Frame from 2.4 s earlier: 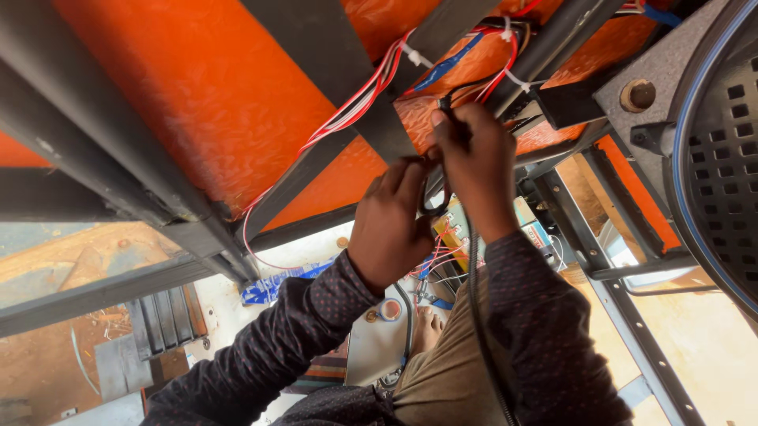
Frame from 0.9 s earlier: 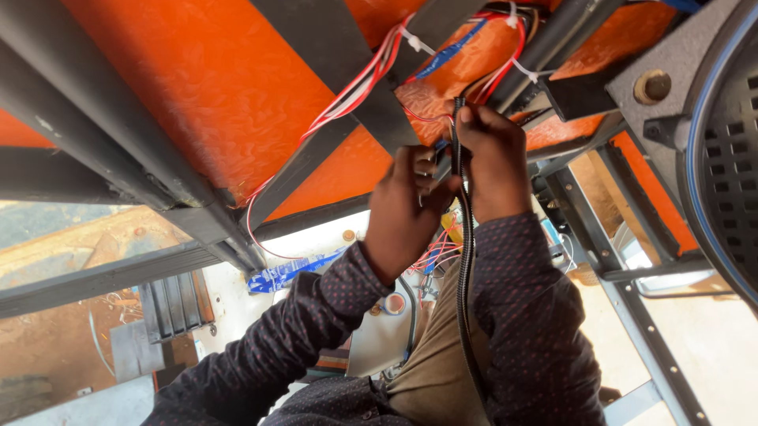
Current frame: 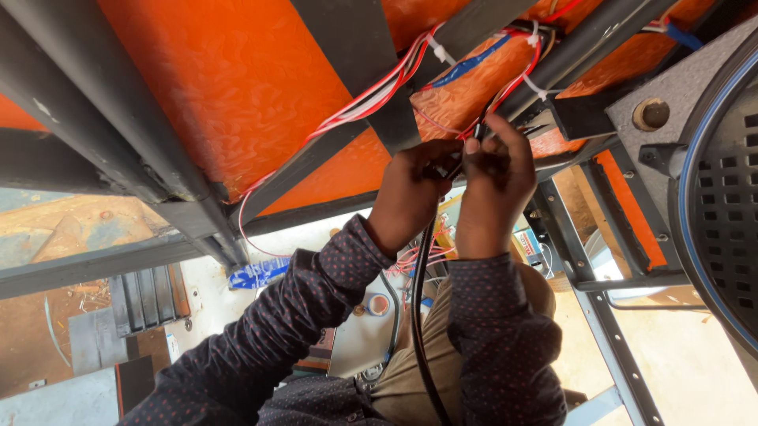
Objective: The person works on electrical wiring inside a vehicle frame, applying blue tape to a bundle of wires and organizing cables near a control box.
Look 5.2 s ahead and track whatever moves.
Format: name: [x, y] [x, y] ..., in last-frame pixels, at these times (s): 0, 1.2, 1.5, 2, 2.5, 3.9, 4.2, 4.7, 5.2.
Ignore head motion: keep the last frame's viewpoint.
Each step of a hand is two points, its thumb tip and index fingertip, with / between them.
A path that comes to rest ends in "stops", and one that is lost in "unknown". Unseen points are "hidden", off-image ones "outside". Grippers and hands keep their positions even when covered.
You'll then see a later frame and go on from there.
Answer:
black corrugated wire sleeve: [418, 284] [411, 303] [424, 294] [429, 283] [417, 274] [423, 282] [424, 294] [442, 205] [425, 187]
red, white and black wire bundle: [489, 109] [493, 122] [497, 115] [498, 107] [492, 101] [482, 100] [479, 106] [484, 95] [471, 102]
left hand: [446, 185]/[460, 146] [455, 171]/[456, 147] [452, 166]/[456, 139] [452, 157]/[453, 145] [439, 160]/[444, 142] [427, 186]/[423, 173] [415, 221]/[424, 187] [419, 204]/[433, 191] [407, 196]/[414, 182]
right hand: [465, 143]/[488, 118] [487, 135]/[477, 124] [486, 139]/[477, 124] [468, 134]/[467, 128] [463, 126]/[464, 133] [455, 135]/[455, 146] [430, 223]/[443, 211] [450, 210]/[449, 203] [420, 213]/[428, 195]

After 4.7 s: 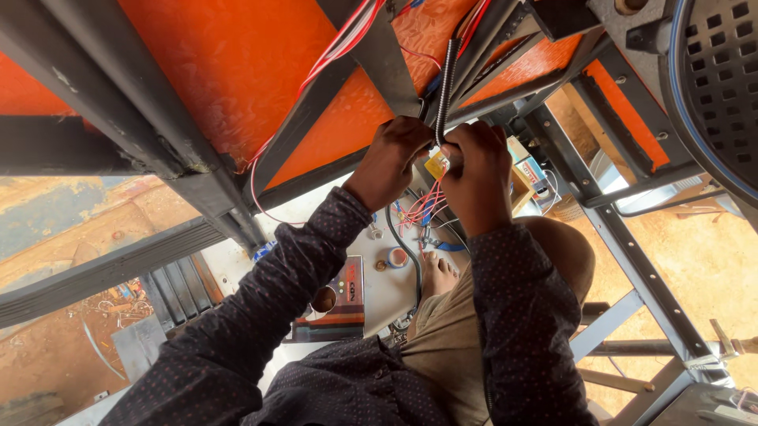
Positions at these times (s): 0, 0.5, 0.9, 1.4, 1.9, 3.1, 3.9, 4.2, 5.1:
black corrugated wire sleeve: [445, 148] [425, 135] [423, 114] [427, 123] [421, 123] [428, 203] [438, 185] [408, 190] [410, 191]
red, white and black wire bundle: [465, 33] [455, 43] [466, 35] [464, 39] [459, 45] [456, 28] [455, 28] [452, 24] [467, 25]
left hand: [423, 155]/[434, 139] [410, 149]/[415, 133] [415, 153]/[415, 142] [411, 151]/[412, 132] [413, 154]/[417, 139] [441, 43]/[442, 23] [425, 94]/[433, 40] [409, 77]/[417, 24] [411, 95]/[428, 42]
right hand: [453, 151]/[451, 144] [425, 160]/[430, 141] [423, 148]/[428, 139] [437, 152]/[438, 134] [424, 163]/[424, 145] [463, 38]/[460, 8] [443, 63]/[438, 53] [446, 60]/[442, 35] [430, 70]/[442, 58]

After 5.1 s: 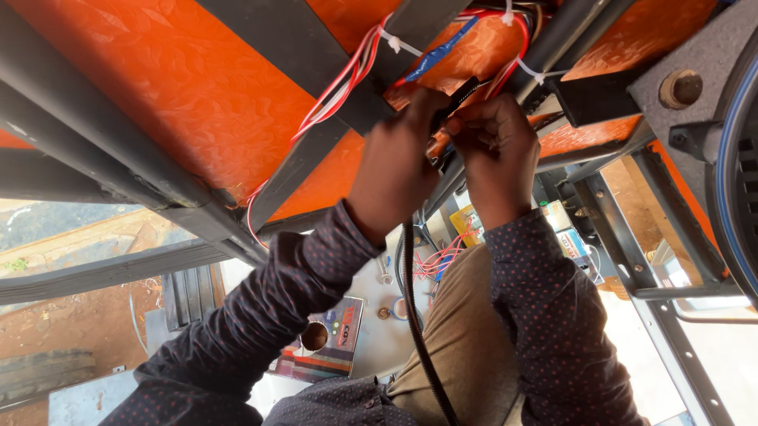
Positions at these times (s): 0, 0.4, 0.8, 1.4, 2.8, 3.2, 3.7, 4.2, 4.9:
black corrugated wire sleeve: [409, 254] [416, 271] [413, 260] [396, 261] [402, 282] [398, 259] [410, 243] [414, 238] [416, 235]
red, white and black wire bundle: [495, 85] [493, 89] [494, 89] [499, 93] [517, 68] [521, 67] [513, 64] [508, 92] [495, 104]
left hand: [424, 153]/[446, 103] [430, 155]/[424, 127] [430, 154]/[430, 132] [454, 160]/[451, 147] [456, 148]/[459, 109] [465, 126]/[462, 110] [466, 135]/[467, 119] [487, 119]/[487, 104] [479, 100]/[476, 107]
right hand: [451, 126]/[465, 116] [454, 133]/[467, 117] [453, 135]/[468, 119] [469, 132]/[483, 124] [486, 121]/[485, 100] [485, 119]/[493, 112] [512, 97]/[509, 87] [534, 125]/[520, 82] [507, 156]/[531, 81]

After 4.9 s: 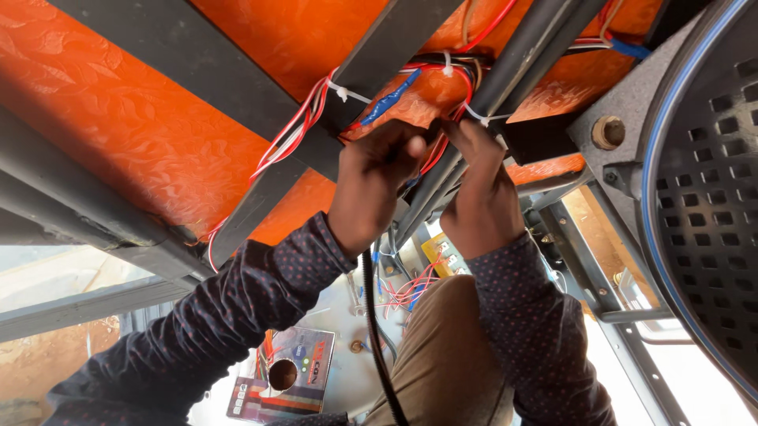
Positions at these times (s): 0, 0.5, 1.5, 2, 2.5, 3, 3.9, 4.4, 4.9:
black corrugated wire sleeve: [367, 272] [358, 301] [360, 290] [370, 303] [374, 317] [363, 303] [374, 322] [356, 326] [364, 339]
red, white and black wire bundle: [441, 144] [460, 122] [466, 114] [463, 113] [454, 117] [452, 110] [470, 120] stops
left hand: [422, 142]/[422, 148] [414, 190]/[423, 138] [439, 169]/[423, 147] [429, 166]/[426, 138] [426, 140]/[407, 109] [416, 135]/[411, 129] [421, 142]/[425, 136] [416, 170]/[424, 149] [404, 212]/[411, 181]
right hand: [458, 193]/[468, 125] [456, 155]/[497, 119] [465, 165]/[494, 133] [482, 151]/[502, 109] [449, 173]/[482, 119] [432, 164]/[444, 124] [457, 140]/[454, 124] [452, 156]/[451, 128] [459, 145]/[474, 132]

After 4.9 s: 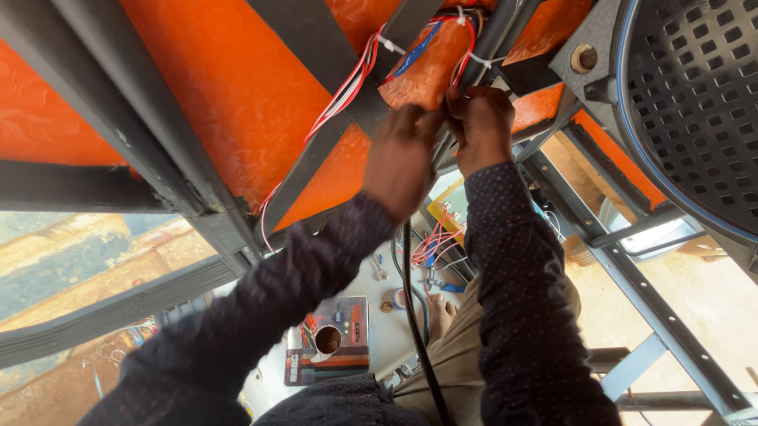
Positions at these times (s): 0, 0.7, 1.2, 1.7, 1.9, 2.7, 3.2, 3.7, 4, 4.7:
black corrugated wire sleeve: [406, 266] [423, 264] [420, 272] [427, 267] [432, 258] [427, 188] [420, 184] [414, 168] [418, 181] [429, 198]
red, white and black wire bundle: [457, 73] [444, 90] [442, 95] [444, 103] [450, 91] [445, 91] [444, 99] [444, 95] [441, 96] [446, 100]
left hand: [426, 151]/[429, 123] [430, 184]/[412, 179] [427, 209]/[421, 212] [418, 198]/[420, 181] [418, 194]/[424, 179] [415, 193]/[422, 181] [412, 197]/[417, 186] [409, 199]/[414, 185] [408, 197]/[414, 186] [415, 190]/[415, 177]
right hand: [456, 97]/[466, 85] [428, 131]/[423, 137] [425, 142]/[428, 155] [425, 163]/[436, 176] [426, 214]/[437, 204] [432, 206]/[430, 187] [422, 221]/[421, 198] [420, 206]/[414, 172] [440, 214]/[428, 188] [432, 202]/[420, 183]

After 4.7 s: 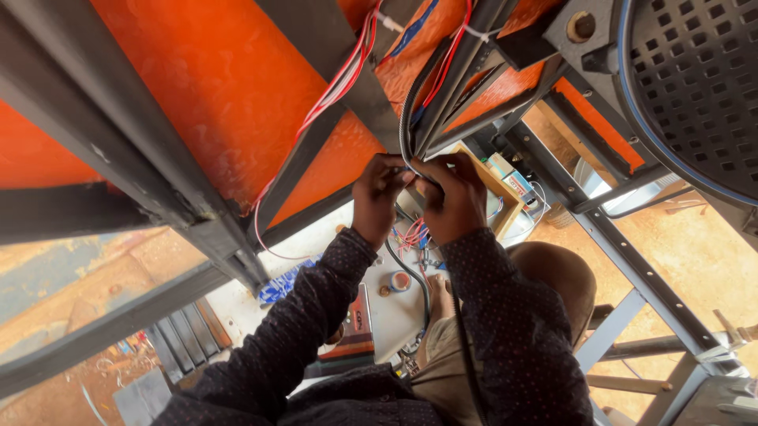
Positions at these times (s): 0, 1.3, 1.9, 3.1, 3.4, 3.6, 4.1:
black corrugated wire sleeve: [426, 180] [413, 278] [408, 252] [423, 287] [414, 286] [419, 287] [415, 327]
red, white and black wire bundle: [438, 77] hidden [427, 97] [427, 97] [427, 97] [427, 97] hidden
blue-handled wire cutters: [439, 266] [439, 266] hidden [434, 179] [430, 175] [437, 174] [440, 224]
left hand: [410, 173]/[408, 159] [383, 176]/[377, 176] [411, 201]/[408, 193] [419, 190]/[413, 183] [420, 189]/[415, 181] [423, 193]/[421, 181] [391, 229]/[392, 222]
right hand: [429, 184]/[417, 165] [443, 217]/[445, 217] [431, 250]/[433, 238] [464, 189]/[455, 174] [454, 179]/[434, 160] [468, 182]/[456, 167] [440, 241]/[449, 225]

